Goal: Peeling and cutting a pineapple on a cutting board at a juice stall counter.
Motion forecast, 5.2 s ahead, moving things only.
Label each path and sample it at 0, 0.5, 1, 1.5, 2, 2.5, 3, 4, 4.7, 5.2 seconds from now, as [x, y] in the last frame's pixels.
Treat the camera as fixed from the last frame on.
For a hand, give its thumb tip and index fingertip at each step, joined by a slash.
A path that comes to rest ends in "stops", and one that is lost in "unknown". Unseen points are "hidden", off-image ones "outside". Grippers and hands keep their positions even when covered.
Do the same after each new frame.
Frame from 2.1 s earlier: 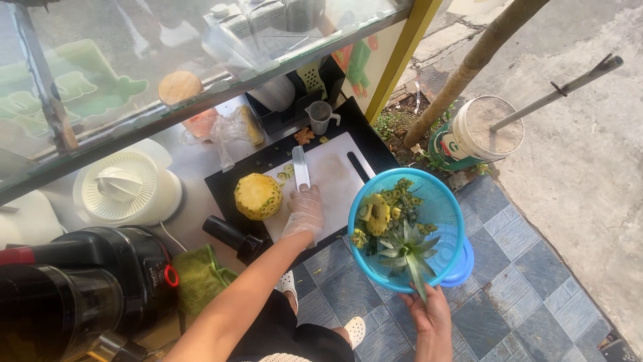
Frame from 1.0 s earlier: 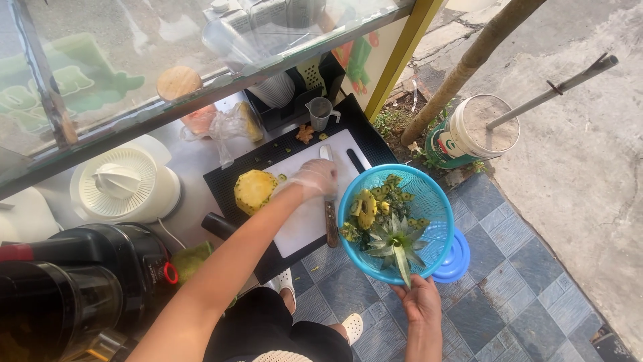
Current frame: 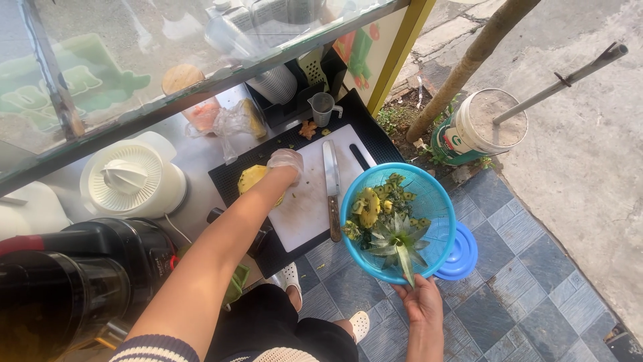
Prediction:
blue plastic colander with pineapple peels: [398, 222] [392, 220] [387, 220] [396, 220] [395, 218] [385, 222] [386, 230] [385, 166] stops
wooden-handled knife: [332, 191] [332, 191] [332, 191] [332, 191] [332, 191] [332, 191] [332, 191] [332, 191] [324, 228] [309, 216]
knob of ginger root: [307, 129] [307, 129] [307, 129] [307, 129] [307, 129] [307, 129] [305, 128] [302, 127] [280, 159] [277, 171]
left hand: [288, 180]/[288, 168] [297, 186]/[298, 180] [356, 179]/[379, 175] [309, 157]/[308, 159] [303, 189]/[303, 189] [338, 137]/[342, 134] [317, 132]/[317, 130] [311, 135]/[296, 123] [274, 157]/[277, 146] [279, 174]/[277, 164]
right hand: [414, 274]/[416, 263] [408, 273]/[411, 260] [402, 273]/[406, 258] [410, 274]/[414, 262] [408, 273]/[412, 259] [400, 275]/[404, 260] [400, 283]/[404, 272] [427, 187]/[424, 185] [322, 229]/[312, 200] [313, 222]/[315, 195]

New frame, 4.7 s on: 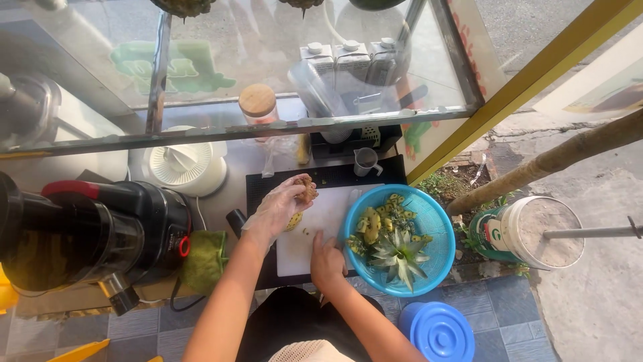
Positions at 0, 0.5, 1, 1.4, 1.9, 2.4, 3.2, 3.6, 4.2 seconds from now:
wooden-handled knife: [323, 264] [313, 248] [358, 247] [375, 266] [367, 263] [374, 263] [365, 269] [365, 267] [390, 258]
knob of ginger root: [306, 189] [298, 199] [335, 205] [371, 223] [359, 220] [363, 235] [358, 228] [351, 228] [341, 223]
left hand: [301, 186]/[308, 177] [299, 202]/[302, 192] [334, 213]/[339, 200] [367, 224]/[371, 217] [365, 228]/[364, 218] [368, 242]/[367, 226] [357, 238]/[358, 226] [349, 240]/[353, 229] [334, 226]/[342, 216]
right hand: [321, 264]/[323, 233] [315, 255]/[327, 230] [358, 241]/[361, 216] [370, 249]/[377, 220] [364, 240]/[368, 219] [378, 232]/[370, 248] [367, 236]/[359, 234] [360, 237]/[351, 236] [397, 227]/[375, 225]

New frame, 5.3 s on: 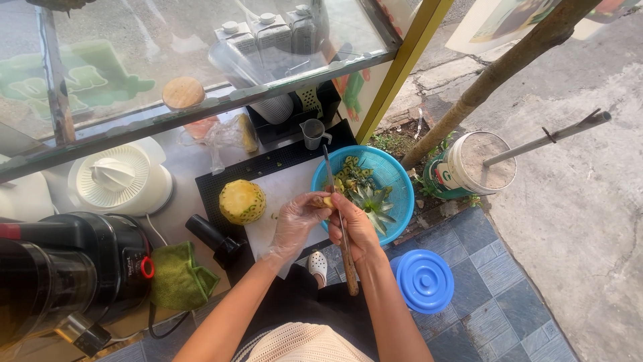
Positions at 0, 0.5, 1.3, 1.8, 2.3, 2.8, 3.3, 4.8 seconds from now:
wooden-handled knife: [340, 219] [358, 218] [329, 218] [327, 216] [323, 215] [358, 225] [335, 215] [354, 228]
knob of ginger root: [325, 202] [316, 194] [319, 187] [321, 184] [315, 187] [321, 194] [329, 185] [333, 189]
left hand: [325, 208]/[325, 195] [309, 196]/[311, 187] [310, 199]/[316, 181] [316, 198]/[322, 180] [310, 202]/[320, 183] [311, 195]/[322, 178] [324, 194]/[316, 174] [327, 192]/[326, 183]
right hand: [335, 199]/[326, 197] [353, 192]/[355, 178] [320, 222]/[321, 194] [320, 223]/[326, 193] [315, 222]/[319, 195] [353, 203]/[361, 180] [324, 215]/[336, 185] [351, 198]/[344, 193]

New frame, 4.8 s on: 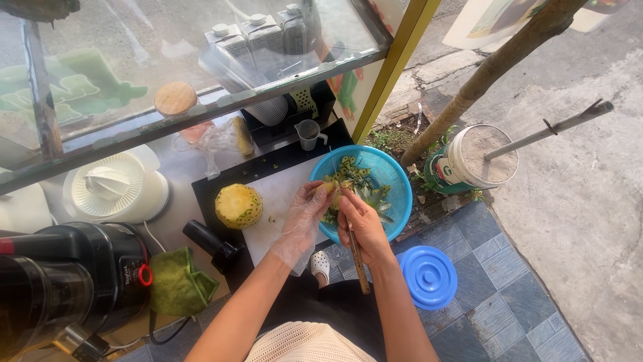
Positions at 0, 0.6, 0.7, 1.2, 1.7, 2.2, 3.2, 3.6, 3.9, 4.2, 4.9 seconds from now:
wooden-handled knife: [350, 227] [332, 214] [333, 215] [343, 219] [344, 222] [344, 228] [346, 226] [333, 214] [331, 216] [330, 215] [351, 225]
knob of ginger root: [328, 188] [332, 188] [333, 188] [320, 193] [324, 197] [324, 201] [319, 185] [326, 184] [324, 185] [326, 183] [331, 195]
left hand: [321, 192]/[320, 183] [324, 196]/[326, 185] [324, 197]/[324, 185] [319, 199]/[319, 186] [321, 205]/[321, 192] [318, 210]/[318, 196] [313, 187]/[319, 176] [320, 195]/[325, 181] [321, 198]/[326, 183] [324, 198]/[326, 182] [329, 205]/[330, 183]
right hand: [345, 197]/[338, 192] [321, 208]/[331, 184] [322, 206]/[330, 184] [342, 200]/[325, 192] [340, 199]/[327, 188] [336, 209]/[328, 192] [339, 203]/[339, 187] [322, 213]/[330, 181] [322, 219]/[327, 185] [321, 215]/[327, 187] [345, 200]/[342, 181]

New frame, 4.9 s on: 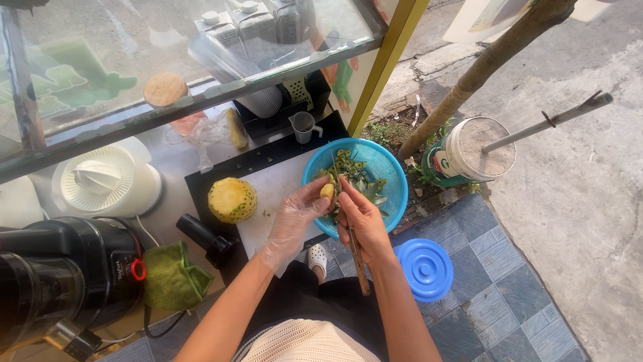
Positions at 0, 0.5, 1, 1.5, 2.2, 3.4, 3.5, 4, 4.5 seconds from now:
wooden-handled knife: [348, 221] [354, 222] [315, 221] [292, 234] [295, 237] [293, 223] [290, 224] [283, 219] [289, 233]
knob of ginger root: [328, 191] [322, 190] [289, 210] [276, 216] [279, 212] [287, 203] stops
left hand: [326, 201]/[327, 179] [315, 192]/[322, 176] [289, 216]/[287, 202] [274, 222]/[269, 212] [278, 215]/[275, 213] [277, 222]/[273, 213] [274, 220]/[271, 214] [263, 218]/[267, 211] [264, 225]/[263, 219]
right hand: [342, 196]/[339, 177] [348, 200]/[353, 182] [314, 223]/[311, 229] [297, 246]/[300, 243] [299, 254]/[301, 246] [292, 230]/[299, 229] [291, 231]/[298, 230] [281, 224]/[279, 218] [278, 238]/[287, 222]

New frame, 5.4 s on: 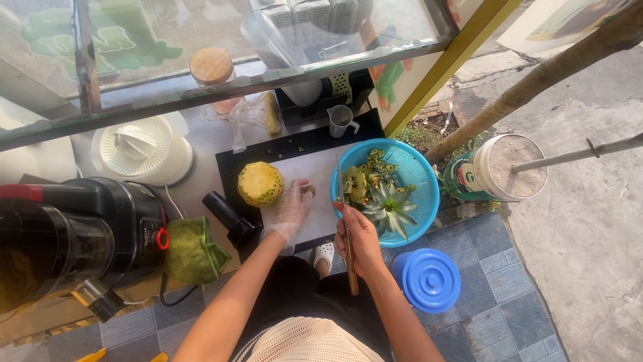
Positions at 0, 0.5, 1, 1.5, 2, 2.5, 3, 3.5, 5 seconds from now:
wooden-handled knife: [346, 223] [350, 226] [365, 222] [359, 227] [364, 231] [343, 231] [344, 222] [357, 215] [368, 228]
knob of ginger root: [310, 189] [334, 186] [349, 191] [349, 189] [347, 193] [324, 197] [336, 199] [354, 192] [357, 188]
left hand: [310, 194]/[307, 182] [330, 189]/[332, 178] [345, 200]/[343, 184] [345, 203]/[349, 186] [337, 195]/[334, 185] [322, 206]/[326, 195] [329, 201]/[337, 196] [347, 197]/[350, 190] [353, 197]/[352, 189]
right hand: [348, 209]/[334, 204] [344, 213]/[348, 187] [364, 204]/[356, 186] [352, 221]/[355, 190] [362, 217]/[361, 191] [337, 217]/[334, 193] [335, 223]/[341, 190] [350, 211]/[355, 189] [361, 219]/[364, 190]

